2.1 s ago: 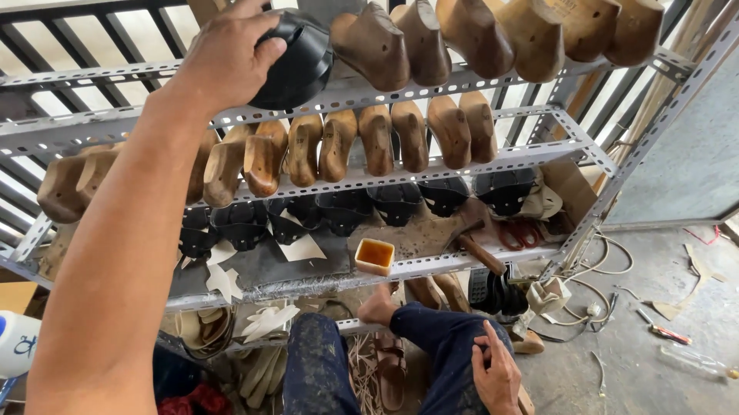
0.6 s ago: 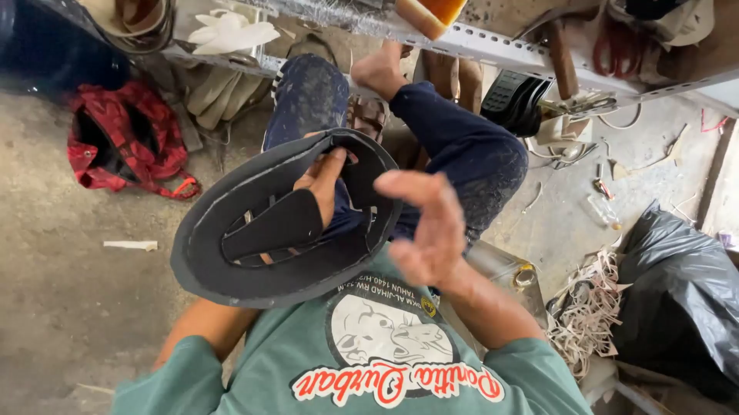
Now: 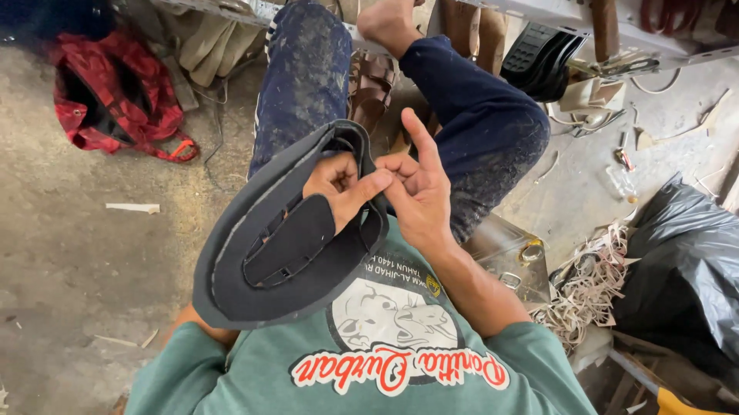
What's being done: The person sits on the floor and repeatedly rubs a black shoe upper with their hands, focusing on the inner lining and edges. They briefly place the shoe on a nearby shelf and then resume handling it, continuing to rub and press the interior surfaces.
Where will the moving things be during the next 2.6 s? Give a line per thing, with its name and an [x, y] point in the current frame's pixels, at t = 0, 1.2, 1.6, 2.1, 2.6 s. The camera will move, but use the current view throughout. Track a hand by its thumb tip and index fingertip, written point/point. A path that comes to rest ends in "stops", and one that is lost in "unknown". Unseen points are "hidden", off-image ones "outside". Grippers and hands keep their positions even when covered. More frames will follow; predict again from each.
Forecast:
black shoe upper: [289, 228] [277, 194] [288, 203] [301, 167] [269, 212]
left hand: [383, 189]/[360, 194] [347, 182]/[345, 193] [365, 201]/[341, 183] [350, 186]/[347, 188] [344, 172]/[337, 178]
right hand: [385, 171]/[417, 116] [374, 170]/[400, 105] [370, 180]/[395, 112] [374, 190]/[387, 126] [368, 178]/[394, 115]

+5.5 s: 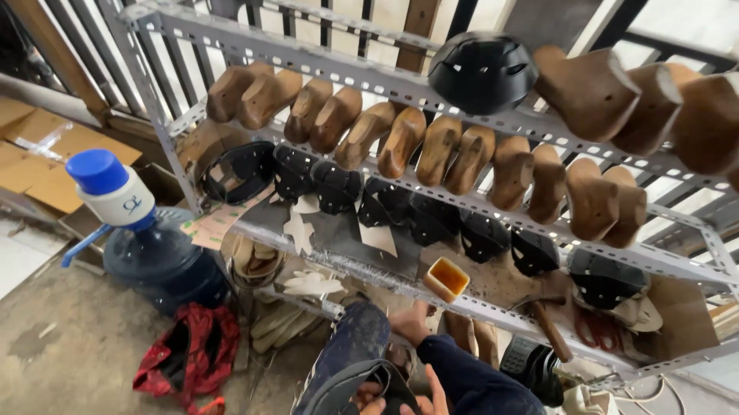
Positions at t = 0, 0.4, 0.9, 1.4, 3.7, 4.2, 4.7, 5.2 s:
black shoe upper: hidden [308, 399] [333, 337] [350, 321] [354, 322] [358, 327] [360, 332] [340, 333]
right hand: [421, 328]/[426, 312] [444, 323]/[471, 288] [454, 291]/[460, 270] [460, 315]/[460, 293] [466, 309]/[472, 283] [425, 340]/[421, 318] [404, 358]/[399, 334] [396, 381]/[391, 354]

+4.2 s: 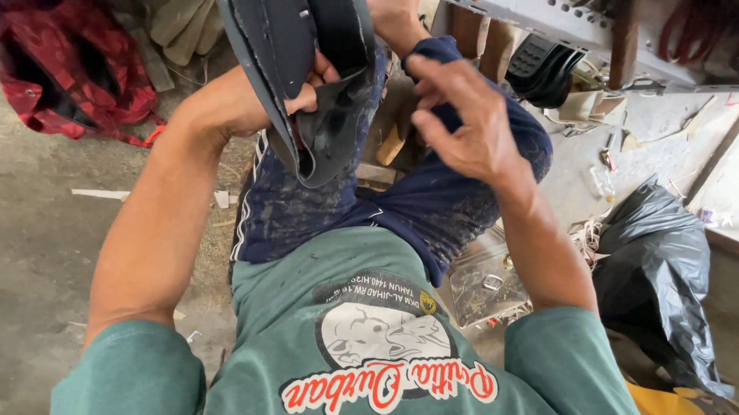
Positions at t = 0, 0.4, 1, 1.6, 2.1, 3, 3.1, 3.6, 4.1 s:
black shoe upper: [303, 75] [307, 87] [268, 99] [269, 126] [292, 163] [286, 135] [278, 143] [305, 157] [309, 181]
left hand: [313, 104]/[338, 89] [319, 103]/[344, 94] [310, 98]/[327, 84] [309, 114]/[319, 85] [320, 137]/[322, 106] [299, 99]/[294, 68] [295, 93]/[291, 68] [302, 93]/[294, 94] [317, 144]/[306, 143]
right hand: [425, 102]/[423, 62] [385, 126]/[378, 85] [372, 162]/[365, 126] [367, 178]/[348, 156] [472, 78]/[481, 37] [387, 136]/[370, 100] [364, 165]/[346, 132] [360, 153]/[332, 125] [356, 162]/[339, 147]

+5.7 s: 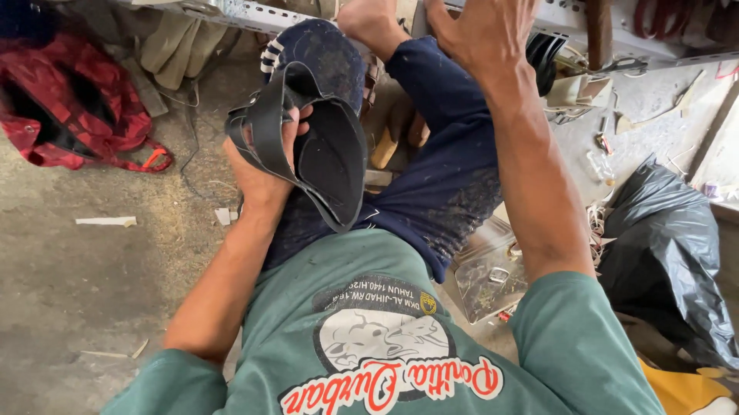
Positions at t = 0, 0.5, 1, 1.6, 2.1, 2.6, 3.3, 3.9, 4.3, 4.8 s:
black shoe upper: [303, 141] [304, 139] [289, 147] [290, 151] [295, 160] [294, 159] [282, 164] [290, 168] [304, 157] [309, 157]
left hand: [292, 107]/[298, 110] [302, 118]/[301, 99] [291, 101]/[308, 111] [290, 123]/[296, 107] [269, 135]/[259, 137] [228, 95]/[256, 88] [237, 100]/[264, 83] [241, 101]/[264, 82] [244, 93]/[268, 77] [249, 93]/[276, 78]

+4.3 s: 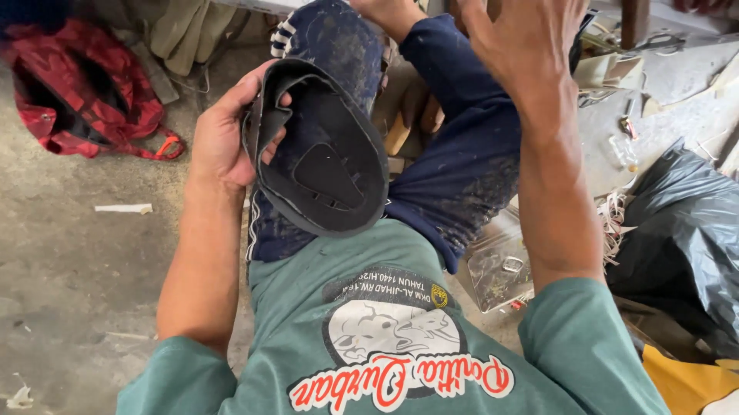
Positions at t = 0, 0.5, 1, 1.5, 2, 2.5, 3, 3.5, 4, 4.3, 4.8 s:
black shoe upper: [316, 148] [321, 147] [319, 150] [314, 144] [315, 144] [313, 150] [310, 152] [319, 156] [307, 121] [315, 122] [266, 151]
left hand: [254, 82]/[278, 65] [259, 81]/[286, 65] [271, 82]/[297, 65] [264, 81]/[290, 64] [263, 82]/[288, 66] [264, 87]/[287, 66] [265, 90]/[286, 72] [256, 86]/[284, 70] [264, 204]/[292, 176] [284, 212]/[305, 179] [230, 74]/[252, 84]

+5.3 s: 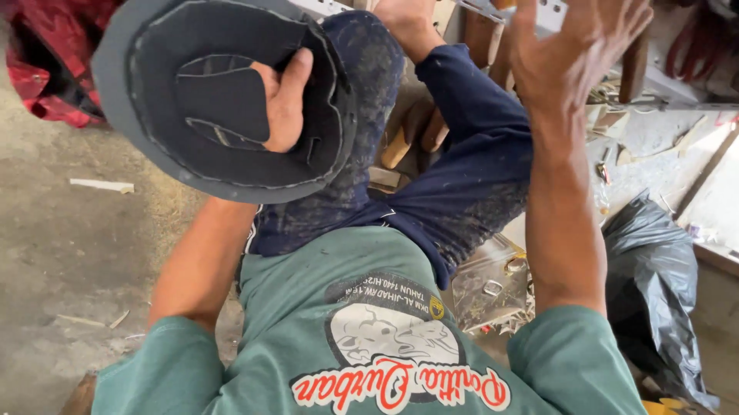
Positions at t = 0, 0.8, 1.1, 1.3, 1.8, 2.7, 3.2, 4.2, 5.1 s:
black shoe upper: [229, 98] [296, 112] [245, 98] [238, 101] [322, 153] [336, 115] [337, 121] [336, 121] [306, 139]
left hand: [305, 71]/[267, 28] [338, 66]/[329, 32] [320, 51]/[307, 20] [310, 63]/[307, 38] [278, 62]/[281, 46] [312, 194]/[311, 151] [329, 199]/[337, 191] [334, 204]/[356, 222] [329, 102]/[339, 86]
right hand: outside [384, 126]/[361, 100] [374, 155]/[354, 139] [367, 148]/[348, 118] [381, 166]/[385, 123] [334, 206]/[350, 164] [353, 172]/[398, 110] [419, 161]/[482, 111] [351, 131]/[399, 79]

